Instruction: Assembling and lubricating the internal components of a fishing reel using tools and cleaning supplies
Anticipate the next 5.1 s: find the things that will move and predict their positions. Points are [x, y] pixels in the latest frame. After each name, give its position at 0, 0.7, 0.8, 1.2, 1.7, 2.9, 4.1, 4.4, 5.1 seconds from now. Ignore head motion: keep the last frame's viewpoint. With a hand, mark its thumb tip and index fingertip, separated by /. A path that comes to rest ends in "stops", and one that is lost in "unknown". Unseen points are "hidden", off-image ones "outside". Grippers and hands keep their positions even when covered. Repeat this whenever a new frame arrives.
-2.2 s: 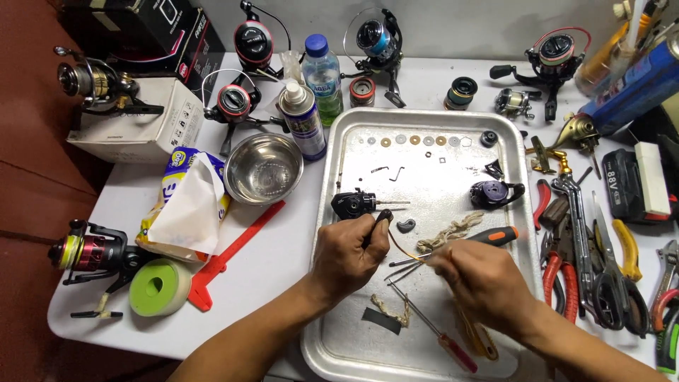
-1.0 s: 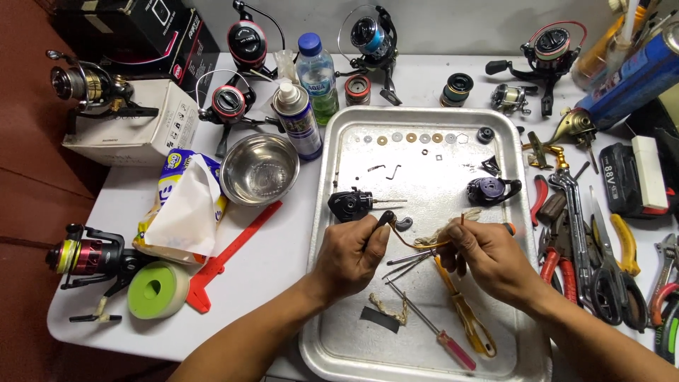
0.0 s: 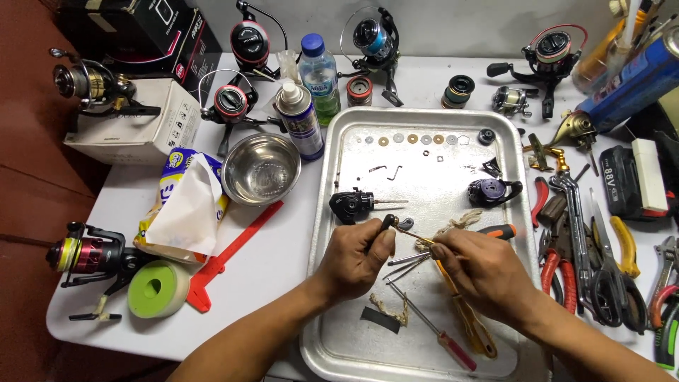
left hand: [393, 237]/[384, 257] [391, 232]/[380, 252] [391, 230]/[382, 252] [387, 222]/[378, 248] stops
right hand: [436, 252]/[431, 247] [452, 238]/[435, 263] [451, 230]/[440, 265] [436, 256]/[436, 256] [446, 236]/[431, 257] [434, 257]/[434, 251] [433, 262]/[437, 259] [442, 249]/[436, 259] [436, 257]/[436, 251]

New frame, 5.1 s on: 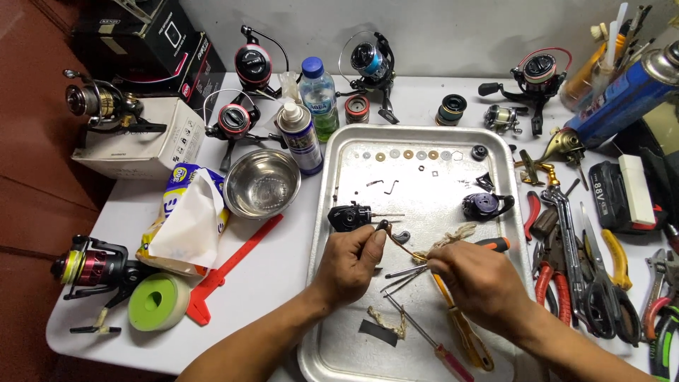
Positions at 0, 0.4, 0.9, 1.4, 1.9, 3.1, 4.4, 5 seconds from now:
right hand: [431, 269]/[431, 263] [435, 266]/[426, 264] [429, 268]/[424, 260] [439, 254]/[425, 270] [440, 249]/[426, 267] [438, 250]/[424, 268] [433, 260]/[424, 271] [441, 247]/[428, 267]

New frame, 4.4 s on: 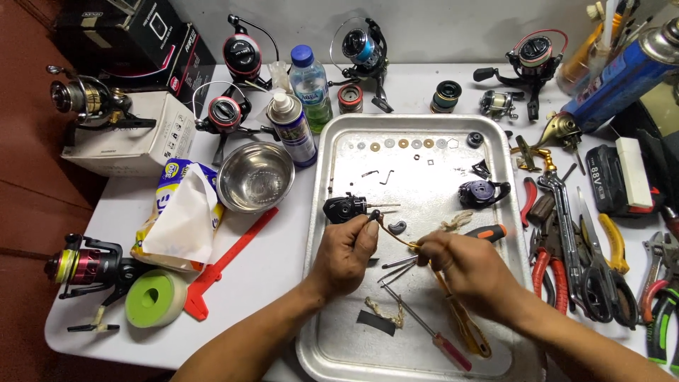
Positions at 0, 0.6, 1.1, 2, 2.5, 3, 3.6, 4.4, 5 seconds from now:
right hand: [428, 249]/[419, 261] [435, 237]/[422, 257] [433, 244]/[422, 263] [420, 259]/[420, 251] [431, 243]/[422, 266] [422, 260]/[416, 258] stops

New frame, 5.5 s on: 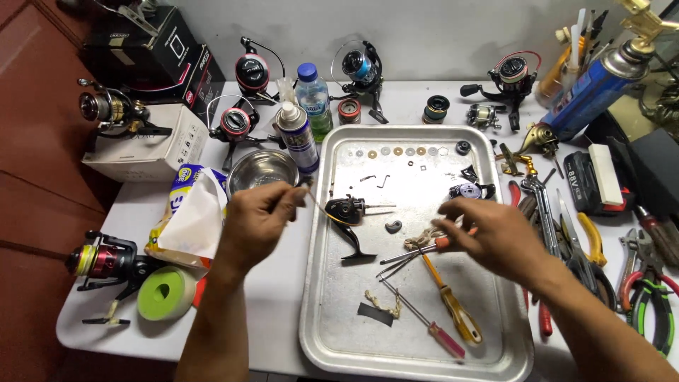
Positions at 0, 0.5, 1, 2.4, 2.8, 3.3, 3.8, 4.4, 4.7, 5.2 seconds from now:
gold bail wire with black end piece: [333, 219] [312, 233] [387, 190] [359, 139] [354, 140] [353, 140] [354, 140] [362, 138] [364, 134] [381, 139]
left hand: [303, 188]/[297, 215] [287, 213]/[279, 224] [364, 164]/[357, 175] [362, 170]/[348, 156] [360, 170]/[347, 157] [360, 171]/[348, 162] [361, 171]/[348, 165] [359, 170]/[347, 165] [357, 162]/[352, 151] [362, 145]/[358, 139]
right hand: [438, 228]/[439, 216] [520, 206]/[520, 200] [496, 211]/[496, 207] [380, 130]/[380, 127] [373, 129]/[374, 126] [372, 128]/[374, 124] [372, 131]/[372, 124] [384, 136]/[382, 131] [379, 131]/[380, 132] [392, 138]/[394, 139]

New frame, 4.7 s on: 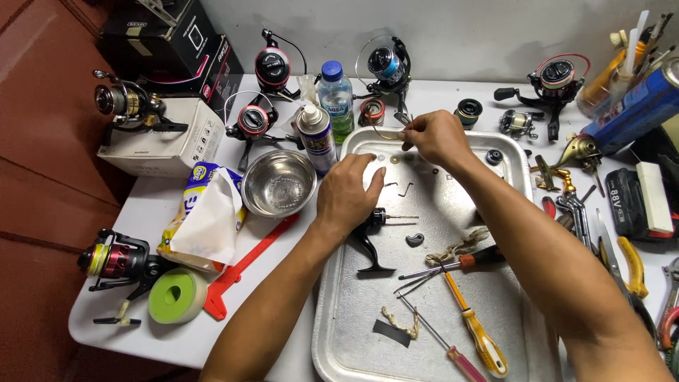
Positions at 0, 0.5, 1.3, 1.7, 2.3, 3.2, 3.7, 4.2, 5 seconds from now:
gold bail wire with black end piece: [388, 138] [410, 147] [401, 160] [398, 164] [385, 151] [387, 149] [368, 149] [371, 140] [365, 144]
left hand: [381, 171]/[375, 157] [388, 153]/[384, 145] [393, 151]/[383, 146] [387, 150]/[379, 146] [374, 152]/[360, 153] [368, 152]/[354, 134] [391, 177]/[383, 182] [422, 207]/[408, 207] [421, 206]/[407, 207]
right hand: [405, 136]/[405, 136] [421, 147]/[423, 148] [412, 161]/[413, 162] [409, 165]/[410, 166] [405, 148]/[402, 146] [410, 138]/[408, 137] [397, 138]/[400, 141] [403, 130]/[406, 133] [393, 133]/[397, 134]

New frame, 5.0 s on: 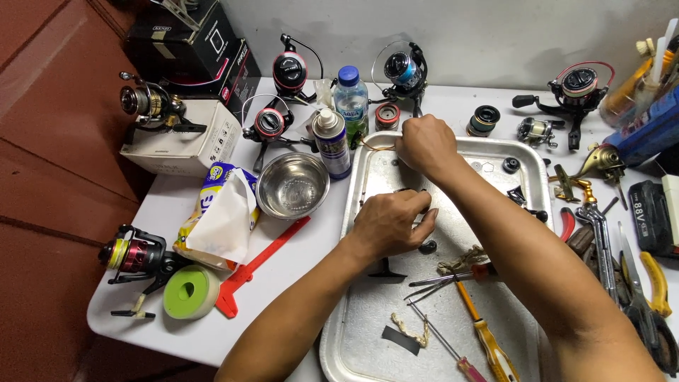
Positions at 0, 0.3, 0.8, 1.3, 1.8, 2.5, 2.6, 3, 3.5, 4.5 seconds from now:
white tissue sheet: [226, 223] [226, 223] [226, 223] [226, 223] [226, 223] [197, 201] [186, 182] [406, 219] [420, 257] [441, 264]
left hand: [434, 213]/[420, 214] [434, 211]/[421, 214] [425, 200]/[431, 187] [418, 219]/[462, 225] [397, 249]/[396, 237] [343, 224]/[337, 205] [347, 217]/[343, 200] [427, 263]/[412, 235] [452, 269]/[441, 257] [452, 273]/[446, 287]
right hand: [408, 138]/[411, 139] [405, 141]/[413, 139] [470, 158]/[479, 145] [622, 240]/[624, 226] [488, 260]/[485, 238] [190, 165]/[174, 163] [190, 144]/[179, 138] [485, 259]/[489, 262] [487, 263]/[465, 243] [469, 281]/[456, 262]

